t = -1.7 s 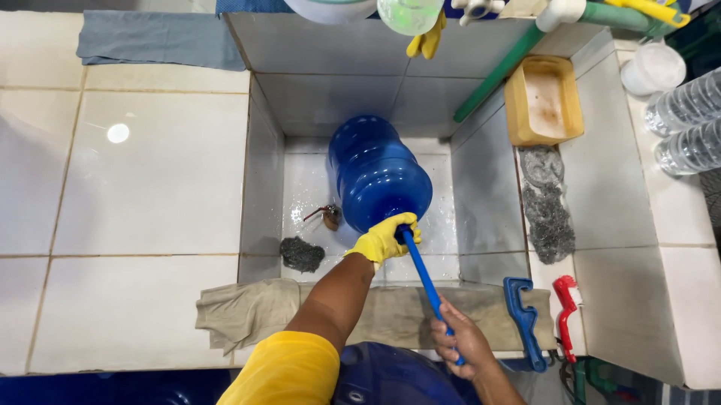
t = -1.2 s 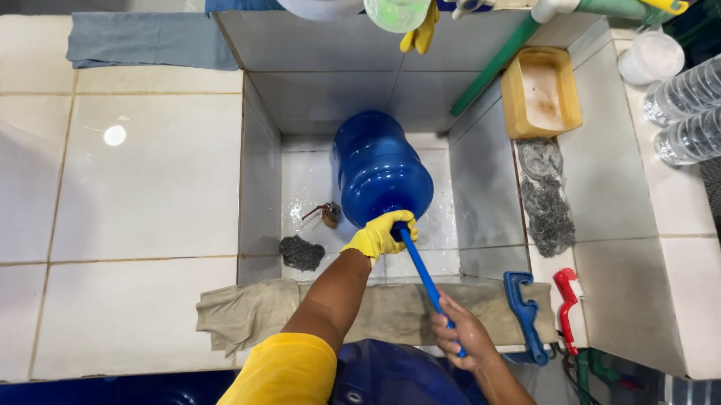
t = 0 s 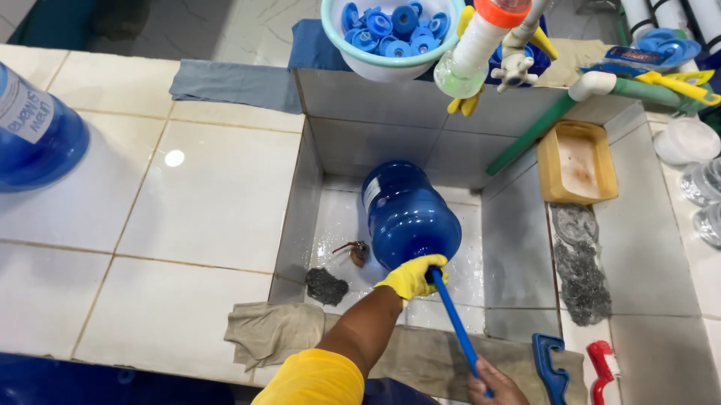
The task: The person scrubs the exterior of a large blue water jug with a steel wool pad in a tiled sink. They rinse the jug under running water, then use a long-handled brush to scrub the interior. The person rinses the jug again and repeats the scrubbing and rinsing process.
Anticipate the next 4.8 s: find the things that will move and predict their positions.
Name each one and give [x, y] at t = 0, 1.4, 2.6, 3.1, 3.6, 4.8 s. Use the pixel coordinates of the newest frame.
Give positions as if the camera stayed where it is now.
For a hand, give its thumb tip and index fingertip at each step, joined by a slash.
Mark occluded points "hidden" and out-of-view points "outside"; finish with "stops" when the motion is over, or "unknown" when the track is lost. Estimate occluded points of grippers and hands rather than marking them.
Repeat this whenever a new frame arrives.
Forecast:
large blue water jug: [410, 218] [417, 221] [419, 220] [426, 225] [428, 223] [434, 245]
long blue-handled bottle brush: [453, 315] [441, 322] [452, 320] hidden hidden [498, 314]
left hand: [446, 262]/[442, 265] [445, 269]/[441, 273] [450, 262]/[455, 261] [459, 258]/[457, 266] [461, 270]/[458, 276] [482, 265]/[485, 272]
right hand: [478, 364]/[474, 359] [466, 378]/[467, 356] outside/[490, 385] unknown

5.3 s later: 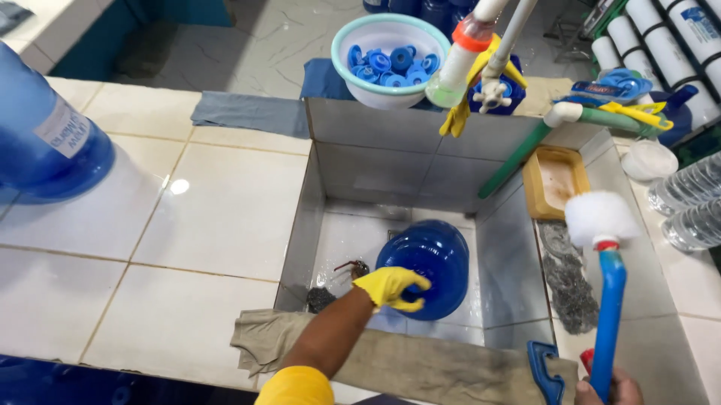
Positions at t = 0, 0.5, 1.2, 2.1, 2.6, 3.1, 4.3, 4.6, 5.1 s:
large blue water jug: [426, 266] [421, 283] [430, 281] [460, 257] [456, 259] [518, 296] [427, 231] [414, 226] [414, 227]
long blue-handled bottle brush: [537, 266] [604, 180] [505, 168] [507, 153] stops
left hand: [428, 280]/[420, 289] [427, 268]/[414, 251] [446, 278]/[433, 262] [429, 243]/[418, 232] [337, 233]/[341, 232] [379, 276]/[396, 289] [378, 207]/[378, 216] [402, 219]/[370, 196] [396, 218]/[360, 205]

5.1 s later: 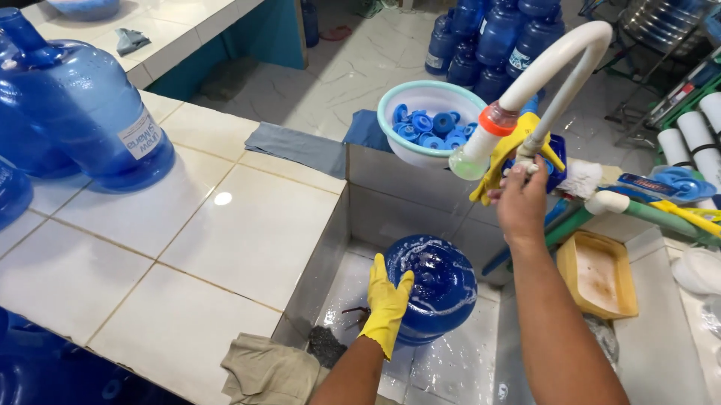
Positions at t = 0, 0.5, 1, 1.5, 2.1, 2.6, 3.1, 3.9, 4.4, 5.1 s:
large blue water jug: [428, 287] [426, 286] [428, 305] [499, 373] [508, 381] [523, 379] [520, 381] [521, 389] [519, 391] [522, 380]
steel wool pad: [598, 385] [598, 385] [598, 385] [598, 385] [598, 385] [598, 385] [598, 385] [598, 385] [589, 384] [584, 280]
left hand: [411, 274]/[378, 253] [397, 266]/[378, 249] [408, 282]/[406, 267] [472, 350]/[444, 328] [499, 354]/[481, 315] [512, 361]/[480, 323] [503, 359]/[476, 325] [509, 351]/[475, 320] [503, 354]/[482, 322] [492, 333]/[485, 315]
right hand: [523, 165]/[538, 157] [529, 164]/[550, 160] [460, 293]/[473, 292] [538, 357]/[566, 357] [563, 377]/[568, 365] [581, 403]/[594, 382] outside outside outside/[581, 384] [579, 284]/[582, 278]

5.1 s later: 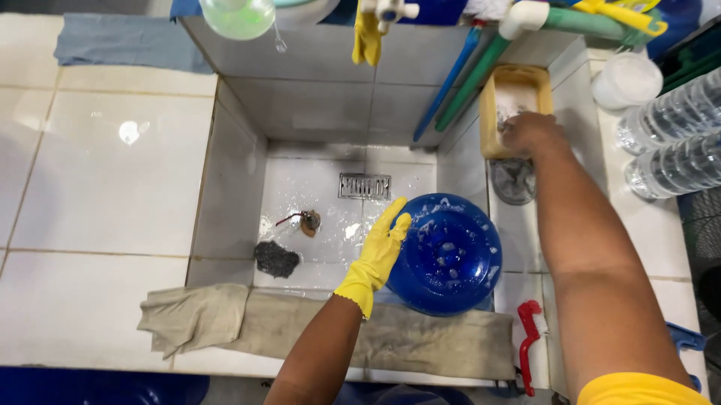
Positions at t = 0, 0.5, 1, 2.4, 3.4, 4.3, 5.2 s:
large blue water jug: [443, 253] [441, 262] [432, 271] [429, 269] [416, 271] [425, 270] [420, 275]
steel wool pad: [510, 126] [424, 211] [418, 209] [445, 245] [433, 197] [447, 206] [441, 212]
left hand: [409, 217]/[403, 198] [389, 196]/[401, 202] [383, 202]/[399, 203] [424, 230]/[389, 222] [422, 262]/[377, 220] [419, 245]/[397, 212] [415, 286]/[391, 245]
right hand: [505, 132]/[509, 124] [415, 229]/[423, 209] [417, 206]/[418, 208] [441, 255]/[443, 235] [419, 202]/[427, 204] [446, 220]/[436, 223] [432, 230]/[429, 212]

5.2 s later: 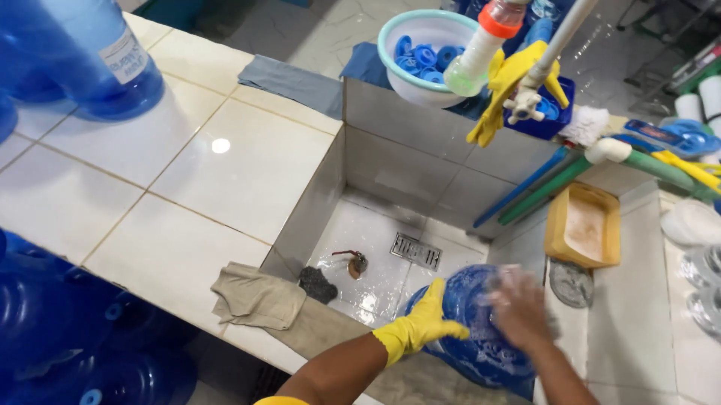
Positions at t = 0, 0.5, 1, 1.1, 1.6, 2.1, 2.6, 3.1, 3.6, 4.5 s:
steel wool pad: [504, 281] [488, 319] [484, 321] [512, 312] [471, 277] [509, 266] [488, 270] [497, 277] [493, 266] [503, 320]
left hand: [471, 332]/[452, 294] [492, 287]/[466, 269] [477, 290]/[464, 268] [479, 290]/[462, 274] [480, 301]/[461, 265] [477, 309]/[444, 274] [476, 269]/[449, 295] [482, 294]/[460, 270] [479, 317]/[444, 281] [480, 290]/[453, 271]
right hand: [488, 296]/[488, 281] [484, 326]/[492, 322] [487, 331]/[492, 314] [499, 327]/[503, 311] [480, 278]/[471, 272] [492, 263]/[489, 280] [486, 284]/[489, 267] [493, 285]/[488, 276] [479, 270]/[478, 271] [496, 332]/[495, 319]

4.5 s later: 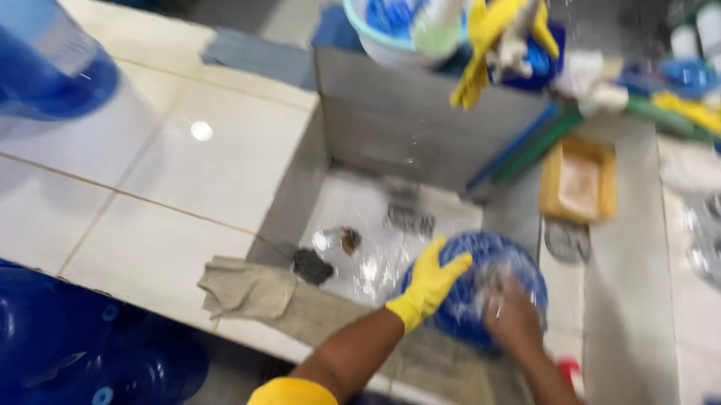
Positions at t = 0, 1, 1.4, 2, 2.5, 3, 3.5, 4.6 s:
steel wool pad: [496, 281] [449, 236] [497, 242] [510, 250] [450, 244] [481, 285] [488, 278] [496, 240]
left hand: [469, 258]/[441, 240] [473, 282]/[440, 241] [474, 291]/[447, 246] [472, 268]/[447, 235] [469, 256]/[443, 240] [491, 252]/[474, 227] [478, 255]/[453, 233] [474, 238]/[442, 241]
right hand: [489, 295]/[488, 282] [455, 244]/[461, 249] [480, 252]/[483, 232] [503, 250]/[503, 243] [472, 227]/[469, 227] [475, 300]/[476, 277] [489, 294]/[489, 281] [491, 244]/[497, 237]

